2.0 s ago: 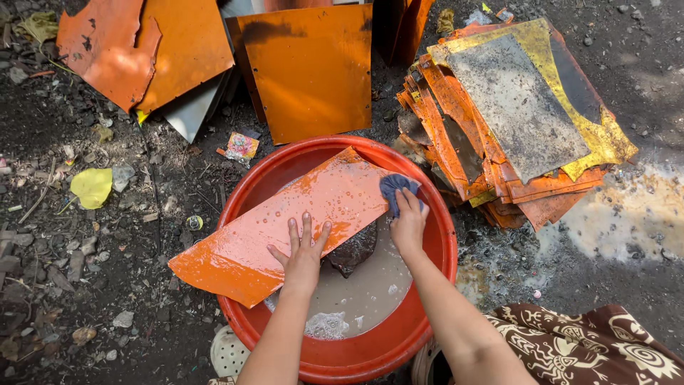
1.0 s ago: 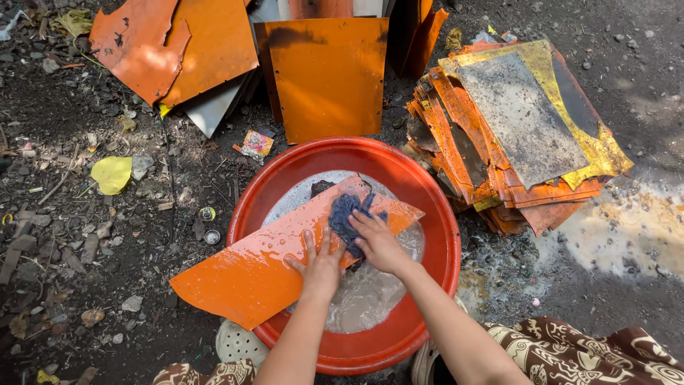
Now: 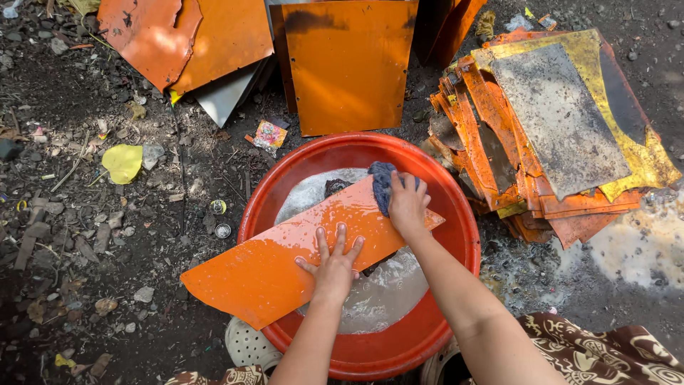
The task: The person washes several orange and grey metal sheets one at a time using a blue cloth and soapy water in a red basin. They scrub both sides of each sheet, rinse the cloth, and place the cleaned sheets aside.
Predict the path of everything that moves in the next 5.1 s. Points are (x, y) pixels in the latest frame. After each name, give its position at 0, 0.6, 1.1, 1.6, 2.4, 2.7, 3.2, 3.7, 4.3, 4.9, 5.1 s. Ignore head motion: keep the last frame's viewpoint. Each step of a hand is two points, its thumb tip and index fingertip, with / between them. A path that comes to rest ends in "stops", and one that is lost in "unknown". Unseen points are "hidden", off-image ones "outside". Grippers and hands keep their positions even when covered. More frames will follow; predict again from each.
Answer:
long orange metal sheet: (305, 251) (303, 249) (299, 250) (298, 244) (303, 238) (301, 237) (303, 243) (295, 242) (304, 232) (330, 230) (319, 228)
blue cloth: (386, 184) (419, 204) (429, 223) (416, 231) (444, 218) (381, 222) (330, 200) (418, 215) (410, 258) (402, 271) (409, 286)
left hand: (353, 281)/(361, 245) (350, 281)/(361, 243) (348, 281)/(362, 242) (347, 275)/(361, 239) (345, 274)/(363, 238) (344, 274)/(358, 240) (344, 277)/(358, 248) (343, 274)/(356, 242) (317, 266)/(331, 240) (325, 218)/(333, 201) (320, 204)/(323, 183)
right hand: (390, 197)/(389, 177) (425, 210)/(430, 195) (428, 227)/(437, 211) (417, 226)/(428, 215) (448, 205)/(462, 197) (369, 246)/(372, 215) (318, 211)/(319, 188) (416, 224)/(426, 207) (419, 257)/(431, 244) (402, 291)/(390, 272) (397, 303)/(383, 287)

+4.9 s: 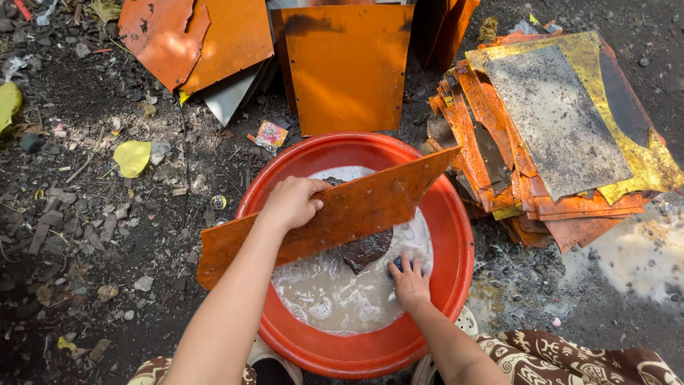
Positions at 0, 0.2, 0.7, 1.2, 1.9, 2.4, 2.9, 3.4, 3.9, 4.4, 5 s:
long orange metal sheet: (326, 217) (317, 217) (315, 222) (312, 224) (311, 226) (311, 227) (312, 222) stops
blue cloth: (402, 265) (409, 282) (397, 256) (353, 200) (383, 179) (370, 199) (398, 199) (411, 191) (370, 190) (340, 190) (340, 203)
left hand: (321, 204)/(330, 189) (318, 193)/(322, 174) (337, 226)/(324, 193) (338, 258)/(328, 214) (336, 259)/(329, 215) (336, 259)/(328, 214) (335, 255)/(328, 211) (337, 256)/(329, 211) (340, 259)/(330, 214) stops
right hand: (401, 286)/(390, 266) (396, 298)/(383, 281) (402, 260)/(392, 241) (356, 215)/(342, 195) (376, 190)/(373, 173) (371, 216)/(370, 194) (407, 213)/(399, 196) (428, 188)/(429, 174) (357, 209)/(360, 182) (337, 207)/(338, 187) (344, 210)/(336, 196)

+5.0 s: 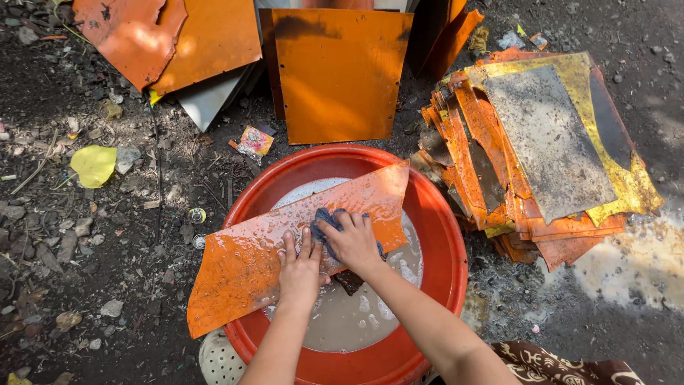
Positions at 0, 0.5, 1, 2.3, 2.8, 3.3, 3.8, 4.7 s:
blue cloth: (328, 228) (330, 199) (388, 168) (357, 231) (402, 269) (351, 329) (370, 258) (341, 244)
left hand: (326, 284)/(319, 242) (325, 285)/(318, 238) (326, 281)/(318, 234) (323, 282)/(317, 236) (323, 281)/(317, 234) (325, 279)/(316, 232) (328, 281)/(319, 235) (335, 284)/(293, 233)
right hand: (332, 235)/(324, 220) (327, 210)/(330, 204) (390, 169)/(395, 162) (352, 241)/(353, 227) (405, 273)/(410, 254) (359, 324)/(355, 317) (400, 266)/(401, 260) (356, 239)/(333, 226)

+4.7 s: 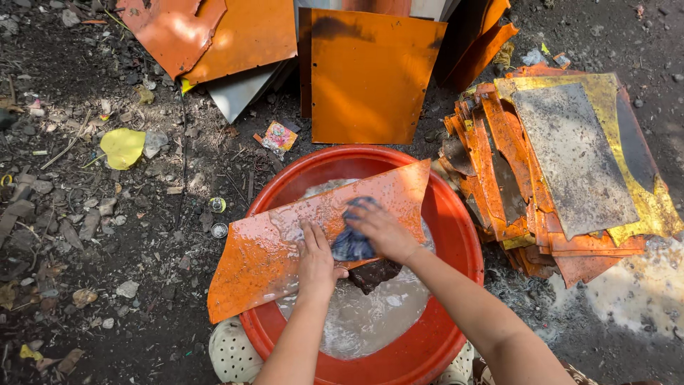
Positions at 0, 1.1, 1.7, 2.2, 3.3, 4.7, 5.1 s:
blue cloth: (356, 235) (382, 180) (342, 213) (342, 222) (380, 188) (378, 243) (406, 260)
left hand: (348, 273)/(311, 220) (342, 272)/(313, 224) (341, 272)/(313, 223) (338, 268)/(312, 221) (343, 272)/(314, 222) (344, 267)/(314, 219) (355, 282)/(351, 266)
right hand: (370, 231)/(350, 217) (391, 180)/(392, 164) (341, 229)/(340, 211) (340, 240)/(339, 222) (377, 194)/(383, 176) (386, 249)/(382, 229) (406, 260)/(407, 246)

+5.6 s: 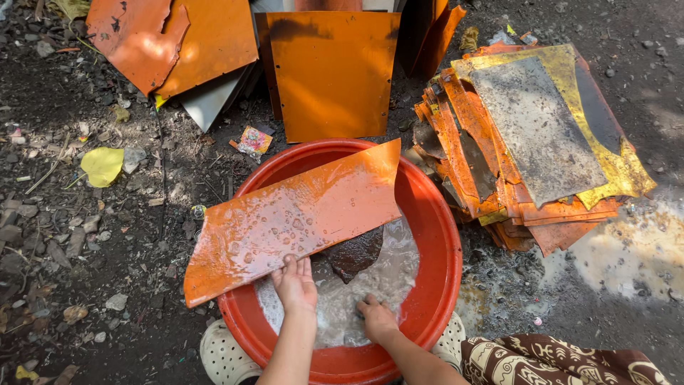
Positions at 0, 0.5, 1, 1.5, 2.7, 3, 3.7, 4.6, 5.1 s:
long orange metal sheet: (296, 219) (262, 152) (348, 207) (347, 232) (349, 232) (351, 234) (349, 210) (300, 224) (298, 224)
blue cloth: (366, 310) (365, 319) (375, 242) (355, 216) (314, 236) (355, 205) (404, 247) (363, 251) (364, 167)
left hand: (291, 257)/(283, 255) (240, 181)/(243, 183) (320, 172)/(320, 171) (342, 273)/(301, 235) (340, 277)/(306, 240) (341, 277)/(306, 239) (319, 236)/(315, 186) (333, 251)/(311, 205) (336, 253)/(308, 207)
right hand: (375, 325)/(358, 307) (372, 321)/(367, 307) (381, 253)/(385, 237) (363, 228)/(363, 214) (328, 249)/(317, 229) (361, 208)/(362, 189) (409, 250)/(411, 237) (367, 255)/(364, 236) (368, 173)/(374, 156)

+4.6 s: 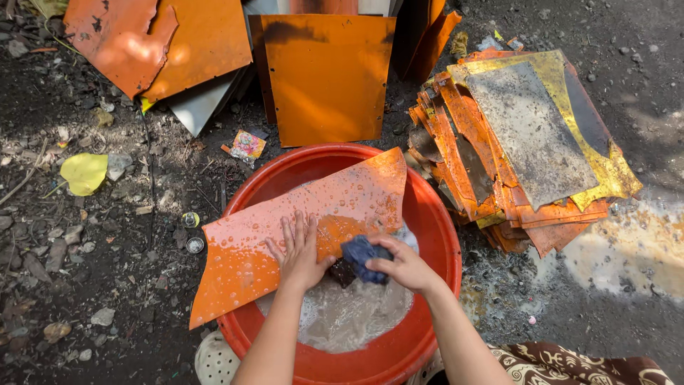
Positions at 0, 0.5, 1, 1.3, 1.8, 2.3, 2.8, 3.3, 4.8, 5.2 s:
long orange metal sheet: (301, 233) (302, 236) (301, 236) (303, 239) (304, 234) (303, 233) (304, 237) (299, 233) (303, 224) (311, 219)
blue cloth: (366, 259) (364, 173) (350, 180) (379, 161) (338, 229) (341, 223) (386, 209) (403, 187) (414, 264) (389, 295)
left hand: (334, 259)/(311, 213) (337, 261)/(308, 214) (338, 261)/(308, 215) (338, 262)/(307, 217) (328, 263)/(308, 215) (334, 262)/(309, 215) (337, 263)/(313, 214) (338, 262)/(316, 213) (328, 266)/(328, 236) (324, 318)/(323, 297)
right hand: (370, 263)/(366, 244) (368, 179)/(374, 162) (353, 184)/(360, 171) (385, 163)/(386, 152) (330, 243)/(327, 228) (339, 239)/(340, 225) (394, 223)/(391, 204) (386, 167)/(387, 150) (421, 266)/(422, 257) (369, 322)/(363, 314)

